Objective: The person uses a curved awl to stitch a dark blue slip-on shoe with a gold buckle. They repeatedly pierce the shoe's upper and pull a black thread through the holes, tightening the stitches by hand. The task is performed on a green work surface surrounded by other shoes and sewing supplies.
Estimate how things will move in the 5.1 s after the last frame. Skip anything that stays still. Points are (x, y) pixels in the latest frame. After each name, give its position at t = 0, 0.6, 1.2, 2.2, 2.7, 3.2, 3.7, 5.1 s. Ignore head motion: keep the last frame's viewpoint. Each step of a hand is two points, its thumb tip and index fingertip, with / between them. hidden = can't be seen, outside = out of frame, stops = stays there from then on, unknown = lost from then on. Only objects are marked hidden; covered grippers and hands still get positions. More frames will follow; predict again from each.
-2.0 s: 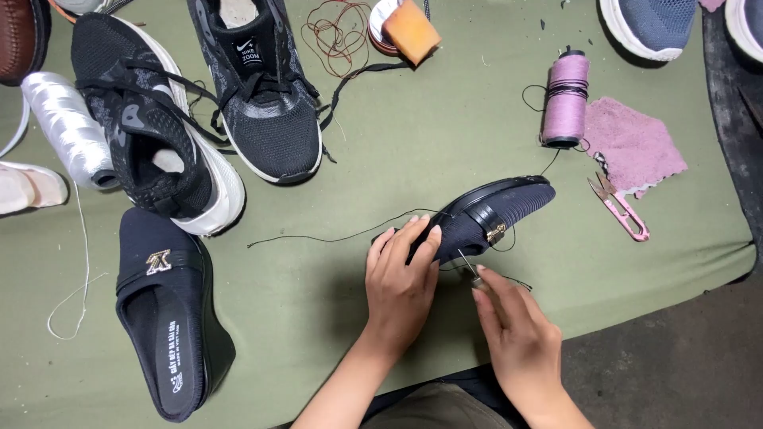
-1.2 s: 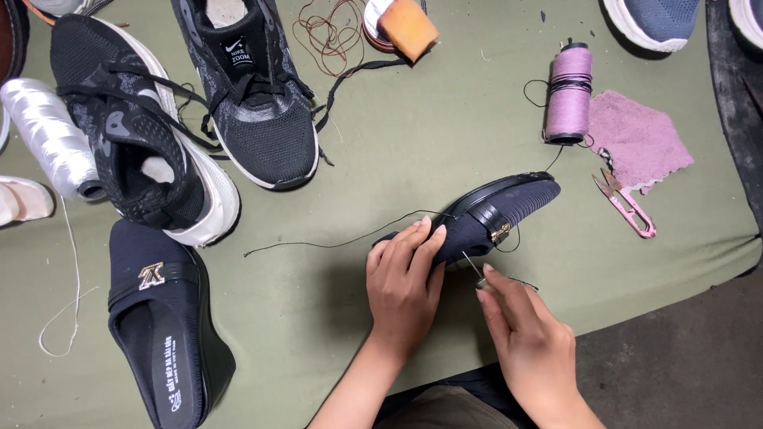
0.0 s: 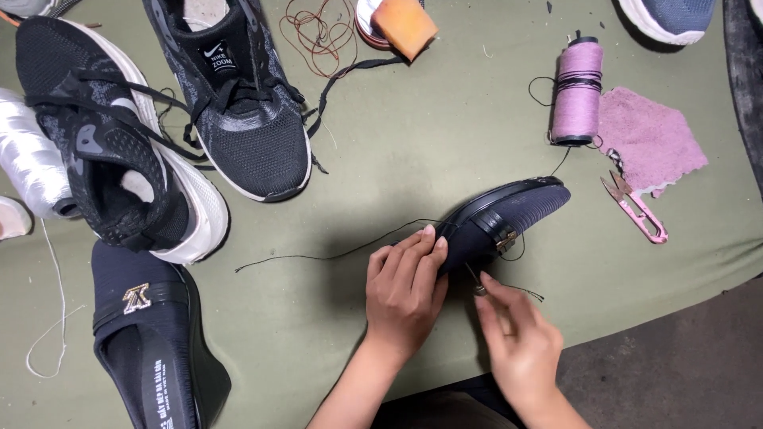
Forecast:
dark blue slip-on shoe with gold buckle: (480, 230) (481, 237) (478, 233) (456, 202) (458, 203) (457, 207) (446, 207) (487, 250)
awl with wooden handle: (482, 290) (496, 285) (491, 284) (500, 216) (493, 208) (492, 224) (470, 197) (493, 301)
left hand: (438, 257)/(445, 249) (436, 264)/(444, 249) (441, 260)/(439, 242) (421, 188)/(404, 200) (424, 186)/(408, 202) (423, 190)/(408, 204) (413, 187)/(396, 204) (450, 274)/(449, 261)
right hand: (484, 303)/(489, 283) (497, 292)/(489, 276) (484, 293)/(501, 285) (504, 221)/(537, 229) (497, 213)/(525, 207) (507, 222)/(530, 214) (482, 198)/(506, 188) (489, 310)/(500, 309)

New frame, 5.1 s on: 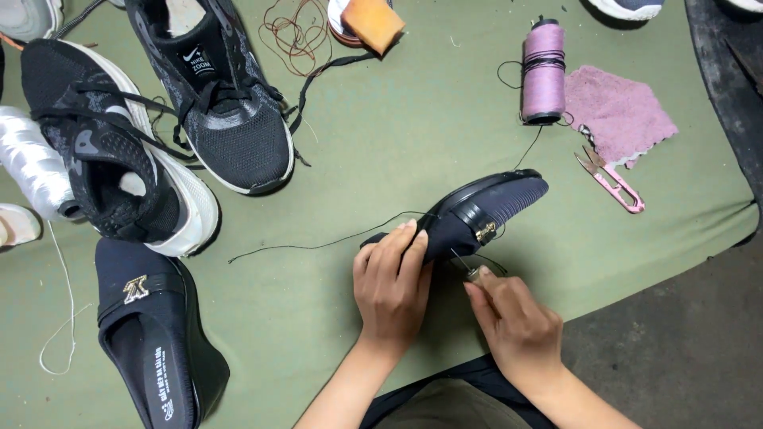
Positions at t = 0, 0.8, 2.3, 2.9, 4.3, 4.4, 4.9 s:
dark blue slip-on shoe with gold buckle: (460, 223) (454, 218) (452, 206) stops
awl with wooden handle: (475, 275) (471, 266) (469, 257) (465, 254) (461, 251) (463, 253) (471, 257)
left hand: (427, 249)/(425, 236) (420, 240)/(420, 223) (416, 228)/(418, 222) (414, 225)/(416, 221) stops
right hand: (471, 285)/(481, 283) (468, 277)/(481, 282) (472, 262)/(478, 267) (467, 260)/(472, 267) (458, 262)/(467, 260) (461, 264)/(470, 261) (475, 270)/(486, 260)

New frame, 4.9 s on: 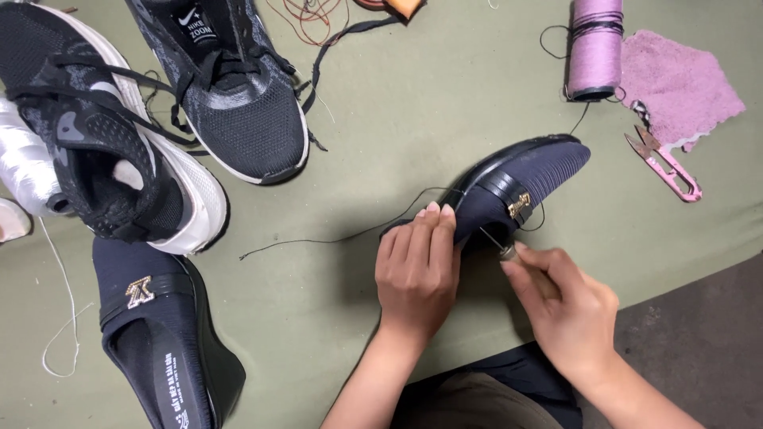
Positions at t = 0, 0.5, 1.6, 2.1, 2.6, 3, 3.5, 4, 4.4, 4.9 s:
awl with wooden handle: (509, 254) (502, 251) (503, 247) (502, 250) (498, 250) stops
left hand: (448, 217)/(449, 218) (448, 221)/(447, 210) (444, 208)/(446, 216) (442, 212)/(448, 217) (442, 209)/(446, 218) stops
right hand: (513, 268)/(526, 257) (502, 263)/(518, 260) (505, 260)/(517, 253) (496, 262)/(509, 253) (498, 263)/(507, 256) (494, 261)/(509, 251) (501, 260)/(510, 252) (489, 260)/(508, 247) (493, 257)/(508, 252) (502, 254)/(508, 244)

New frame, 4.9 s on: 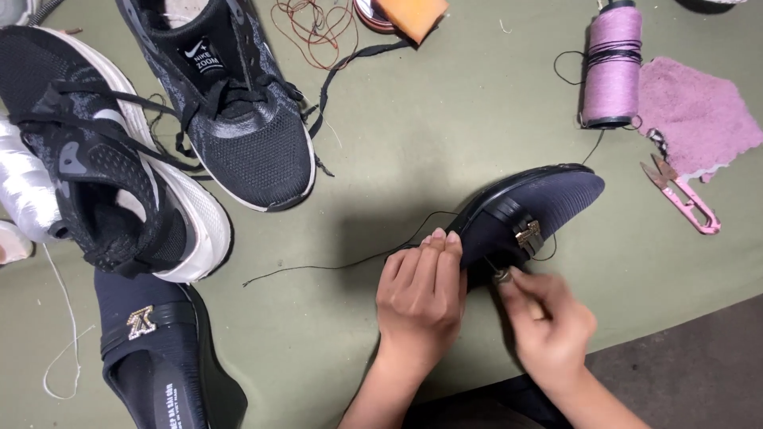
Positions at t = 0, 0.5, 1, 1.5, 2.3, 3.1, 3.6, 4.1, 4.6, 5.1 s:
dark blue slip-on shoe with gold buckle: (503, 226) (504, 225) (505, 223) (511, 235) (510, 233) (491, 248) (496, 248) (496, 247) (506, 249) (514, 251)
awl with wooden handle: (503, 278) (506, 275) (504, 274) (502, 274) (496, 282) (504, 288) (508, 289) (499, 287) (496, 292) (505, 302)
black thread: (342, 267) (342, 267) (342, 267) (342, 267) (342, 267) (336, 270) (345, 268) (351, 267) (357, 264) (366, 260)
left hand: (453, 246)/(454, 244) (454, 247)/(454, 245) (456, 247)/(456, 245) (457, 248)/(459, 262) (458, 262)/(465, 256) (445, 239)/(450, 240) (447, 257)/(453, 247) (454, 263)/(459, 257) (471, 269)/(463, 260) (477, 268)/(470, 258)
right hand: (511, 286)/(517, 276) (505, 284)/(524, 274) (501, 282)/(519, 285) (490, 279)/(509, 275) (503, 283)/(505, 288) (491, 294)/(502, 280) (495, 293)/(505, 277) (499, 290)/(497, 285) (498, 299)/(490, 281) (503, 314)/(508, 286)

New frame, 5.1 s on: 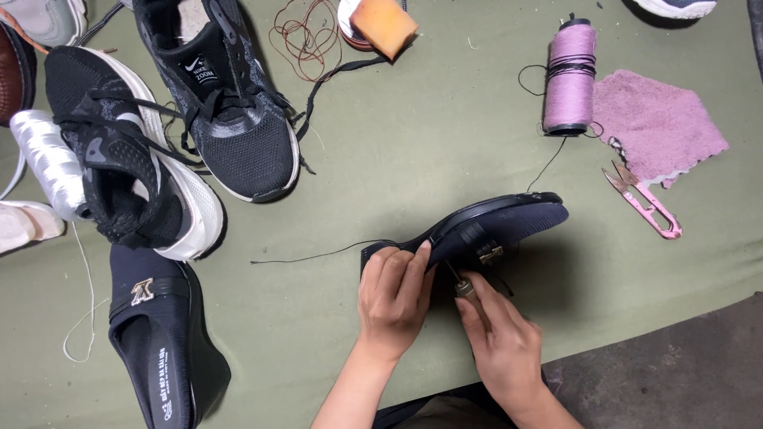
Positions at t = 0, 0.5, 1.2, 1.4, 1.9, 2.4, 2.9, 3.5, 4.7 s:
dark blue slip-on shoe with gold buckle: (465, 241) (471, 243) (478, 252) (478, 252) (478, 257) (482, 260) (463, 224) (452, 215) (458, 209)
awl with wooden handle: (466, 292) (472, 296) (483, 301) (484, 300) (491, 304) (497, 305) (547, 334) (555, 274) (579, 290)
black thread: (343, 249) (349, 247) (352, 245) (354, 244) (358, 243) (364, 243) (486, 264) (442, 263) (457, 269)
left hand: (432, 255)/(425, 246) (437, 255)/(431, 248) (445, 267)/(437, 250) (445, 269)/(436, 251) (446, 271)/(440, 254) (448, 274)/(441, 258) (432, 243)/(422, 231) (398, 221)/(406, 210) (433, 238)/(441, 252)
right hand: (464, 303)/(470, 277) (469, 308)/(471, 283) (483, 315)/(484, 288) (486, 315)/(488, 288) (494, 310)/(475, 294) (500, 318)/(493, 295) (545, 347)/(537, 307) (543, 277)/(555, 259) (472, 284)/(468, 284)

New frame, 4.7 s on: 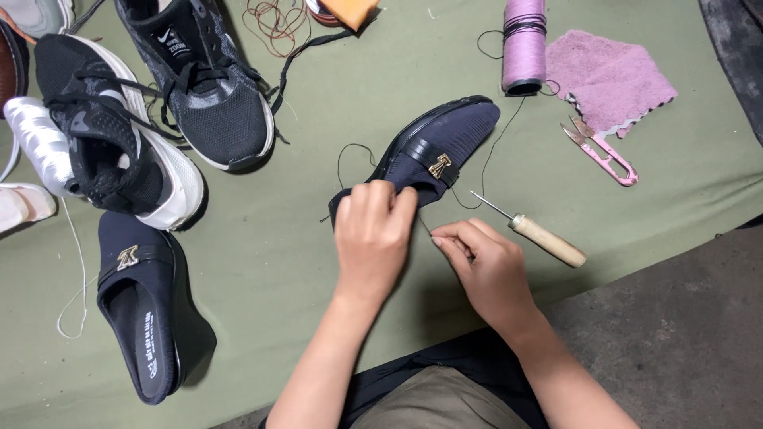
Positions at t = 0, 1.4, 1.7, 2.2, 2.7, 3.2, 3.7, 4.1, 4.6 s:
black thread: (427, 230) (414, 216) (414, 213) (415, 213) (414, 223) (424, 248) (388, 259) (387, 217) (397, 218)
left hand: (392, 188)/(402, 204) (401, 218)/(404, 218) (405, 220)/(406, 216) (409, 213)/(403, 212) (404, 226)/(402, 232) (407, 257)/(406, 251) (377, 289)/(370, 286) (326, 253)/(313, 241) (372, 222)/(364, 186)
right hand: (438, 239)/(433, 238) (423, 222)/(416, 218) (420, 217)/(418, 215) (421, 214)/(419, 213) (428, 214)/(432, 196) (439, 220)/(436, 224) (391, 233)/(381, 238) (379, 227)/(371, 228) (400, 229)/(386, 237)

